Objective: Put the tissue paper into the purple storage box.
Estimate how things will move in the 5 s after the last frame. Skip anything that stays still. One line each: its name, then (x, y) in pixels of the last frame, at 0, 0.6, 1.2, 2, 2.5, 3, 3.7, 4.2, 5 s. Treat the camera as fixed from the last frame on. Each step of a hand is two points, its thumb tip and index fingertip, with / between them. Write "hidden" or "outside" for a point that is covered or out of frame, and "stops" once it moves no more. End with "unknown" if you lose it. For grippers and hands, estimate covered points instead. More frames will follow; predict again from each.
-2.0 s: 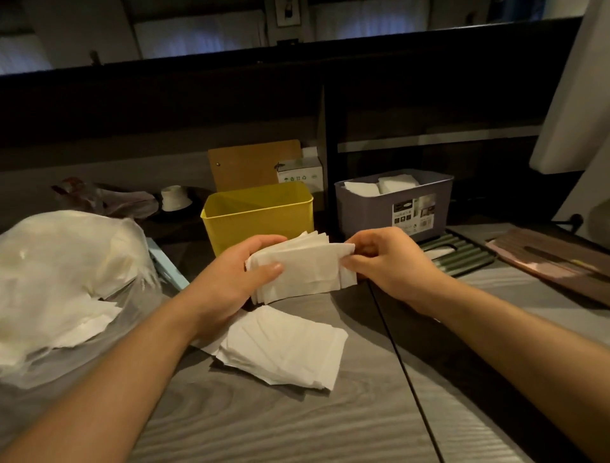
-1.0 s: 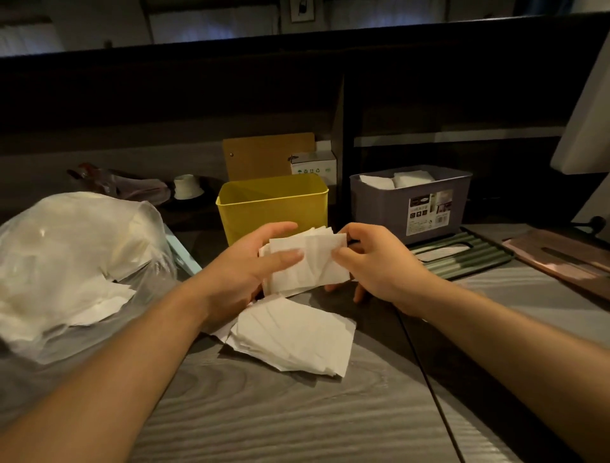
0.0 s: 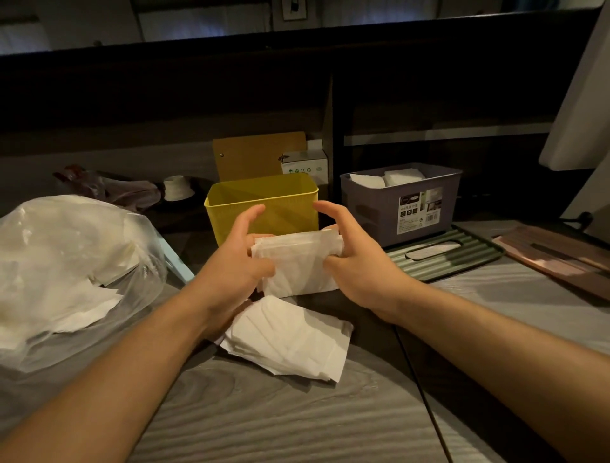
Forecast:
stack of white tissues: (297, 263) (295, 262) (283, 254) (289, 258) (290, 258) (290, 260) (299, 262) stops
left hand: (279, 266)/(267, 200) (289, 262)/(271, 205) (275, 256)/(270, 219) (274, 254)/(285, 242) (274, 256)/(285, 242) (277, 266)/(286, 241) (276, 244)/(285, 234) (281, 262)/(283, 220) (280, 263)/(279, 224)
right hand: (325, 259)/(311, 197) (320, 251)/(311, 198) (280, 313)/(278, 297) (346, 310)/(318, 289) (350, 281)/(332, 279) (341, 302)/(320, 297) (316, 254)/(309, 240) (331, 253)/(326, 222) (374, 336)/(319, 340)

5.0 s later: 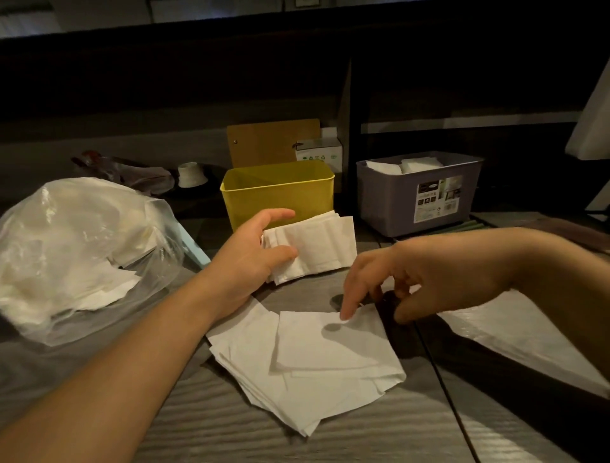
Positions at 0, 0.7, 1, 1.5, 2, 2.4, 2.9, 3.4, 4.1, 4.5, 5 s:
left hand: (296, 249)/(296, 210) (310, 238)/(311, 220) (305, 246)/(308, 223) (303, 244)/(308, 222) (301, 245)/(308, 223) (300, 246)/(305, 224) (297, 247)/(305, 223) (300, 251)/(304, 228) (307, 256)/(307, 198) (308, 255)/(309, 210) (296, 247)/(295, 212)
right hand: (392, 322)/(337, 323) (342, 264)/(330, 241) (325, 271)/(336, 253) (337, 254)/(344, 256) (337, 263)/(341, 265) (356, 209)/(353, 212) (340, 268)/(348, 272) (344, 228)/(330, 228) (340, 245)/(339, 184) (338, 241)/(332, 188) (280, 360)/(226, 296)

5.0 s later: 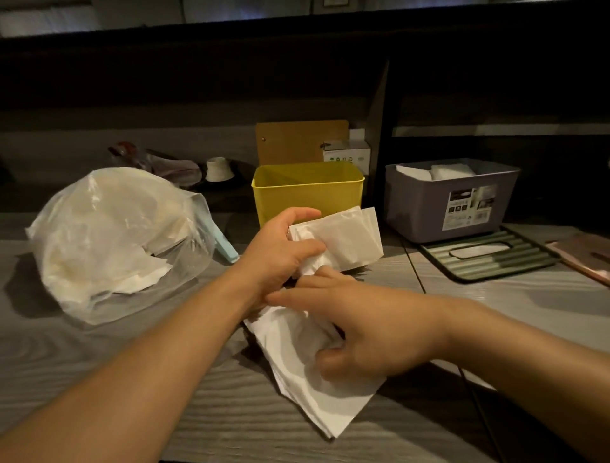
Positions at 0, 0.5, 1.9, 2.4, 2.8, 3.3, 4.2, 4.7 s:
stack of white tissues: (338, 241) (336, 230) (341, 237) (342, 229) (344, 231) (332, 249) (343, 245) (340, 246)
loose pile of white tissues: (310, 372) (310, 372) (310, 372) (326, 366) (317, 367) (346, 257) (351, 281) (349, 279)
single white tissue sheet: hidden hidden hidden hidden hidden hidden (438, 280) (398, 353)
left hand: (324, 247)/(324, 212) (339, 243)/(335, 220) (328, 242)/(325, 214) (328, 240)/(327, 216) (329, 239)/(327, 215) (323, 234)/(333, 224) (327, 244)/(334, 227) (329, 243)/(338, 225)
right hand: (307, 357)/(256, 290) (335, 269)/(321, 247) (304, 355)/(286, 319) (314, 323)/(306, 316) (293, 328)/(282, 315) (369, 228)/(359, 219) (416, 230)/(419, 233) (380, 242)/(340, 248)

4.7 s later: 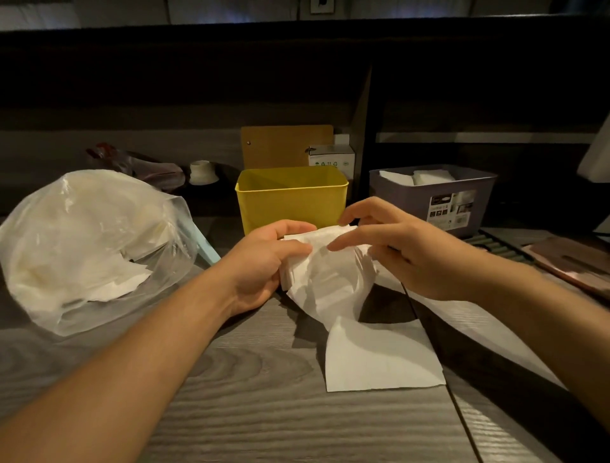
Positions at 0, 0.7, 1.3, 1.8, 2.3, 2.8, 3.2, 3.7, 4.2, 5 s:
stack of white tissues: (324, 250) (323, 258) (328, 261) (330, 264) (326, 260) (327, 264) (339, 265) (337, 266) (329, 258) (330, 255)
loose pile of white tissues: (332, 284) (396, 297) (333, 269) hidden hidden hidden hidden hidden hidden hidden
single white tissue sheet: (381, 356) (381, 356) (381, 356) (381, 356) (381, 364) (329, 279) (347, 283) hidden hidden hidden
left hand: (313, 247)/(322, 229) (310, 248)/(319, 230) (308, 231)/(322, 228) (326, 255)/(327, 224) (314, 259)/(319, 220) (347, 237)/(343, 213) (339, 234)/(346, 207) (328, 274)/(337, 204) (318, 264)/(318, 201) (321, 263)/(309, 185)
right hand: (363, 246)/(323, 253) (368, 260)/(368, 273) (345, 240)/(345, 228) (355, 253)/(349, 233) (361, 357)/(359, 345) (341, 271)/(301, 195) (354, 251)/(330, 178) (343, 285)/(318, 196) (345, 260)/(346, 195) (343, 262)/(343, 194)

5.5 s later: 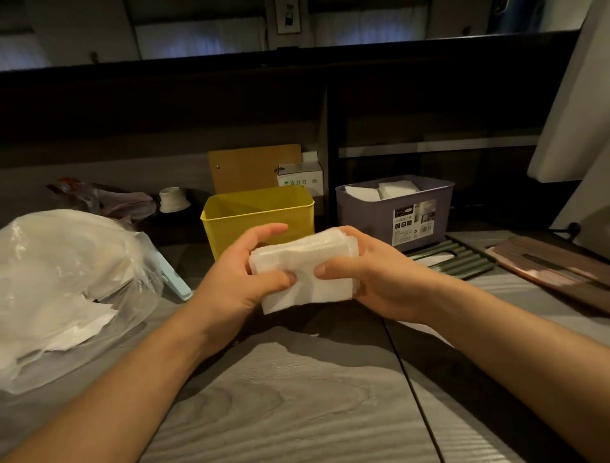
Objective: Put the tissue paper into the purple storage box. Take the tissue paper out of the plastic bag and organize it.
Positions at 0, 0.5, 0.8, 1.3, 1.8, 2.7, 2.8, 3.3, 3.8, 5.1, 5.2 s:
stack of white tissues: (305, 270) (303, 250) (307, 259) (377, 162) (378, 191) (395, 190) (393, 191) (394, 192) (396, 194) (389, 191) (389, 191)
clear plastic bag of tissues: (72, 294) (72, 294) (72, 294) (72, 294) (72, 294) (72, 294) (72, 294) (72, 294) (72, 294) (61, 277) (62, 278)
left hand: (294, 279)/(289, 225) (298, 266)/(287, 219) (314, 275)/(297, 228) (307, 262)/(306, 234) (308, 270)/(309, 239) (308, 271)/(316, 249) (308, 272)/(316, 249) (309, 276)/(316, 249) (306, 277)/(312, 251) (13, 367)/(61, 362) (13, 369)/(54, 368)
right hand: (314, 276)/(306, 236) (318, 261)/(309, 235) (311, 251)/(322, 215) (378, 164)/(375, 156) (372, 203)/(373, 195) (371, 203)/(342, 197) (380, 205)/(345, 199) (389, 219)/(350, 209) (394, 210)/(354, 212) (45, 314)/(79, 288) (45, 309)/(79, 285)

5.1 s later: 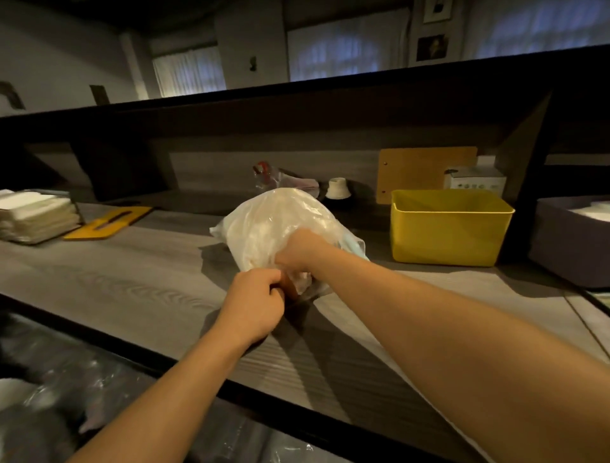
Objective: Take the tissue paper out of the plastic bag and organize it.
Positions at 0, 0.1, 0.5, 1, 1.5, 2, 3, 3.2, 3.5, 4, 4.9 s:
clear plastic bag of tissues: (284, 237) (284, 237) (276, 238) (281, 239) (278, 250) stops
crumpled bunch of white tissues: hidden hidden (313, 262) (398, 295) (481, 302) (486, 302) (487, 306) (486, 307) (480, 317) stops
thin stack of white tissues: hidden hidden hidden hidden hidden hidden hidden hidden (477, 279) (464, 271) (464, 269)
left hand: (270, 291)/(296, 296) (270, 292)/(291, 299) (267, 292)/(292, 302) (295, 287)/(305, 290) (474, 306)/(476, 288) (499, 307)/(491, 283) (495, 297)/(494, 289) (499, 314)/(496, 287) (464, 286)/(484, 281) (451, 260)/(464, 261) (452, 267)/(460, 257)
right hand: (276, 261)/(288, 247) (277, 257)/(290, 245) (289, 245)/(302, 244) (390, 290)/(376, 282) (488, 310)/(466, 263) (504, 295)/(484, 272) (503, 296)/(482, 275) (495, 292)/(481, 280) (508, 271)/(501, 271) (497, 314)/(487, 289) (528, 313)/(489, 301)

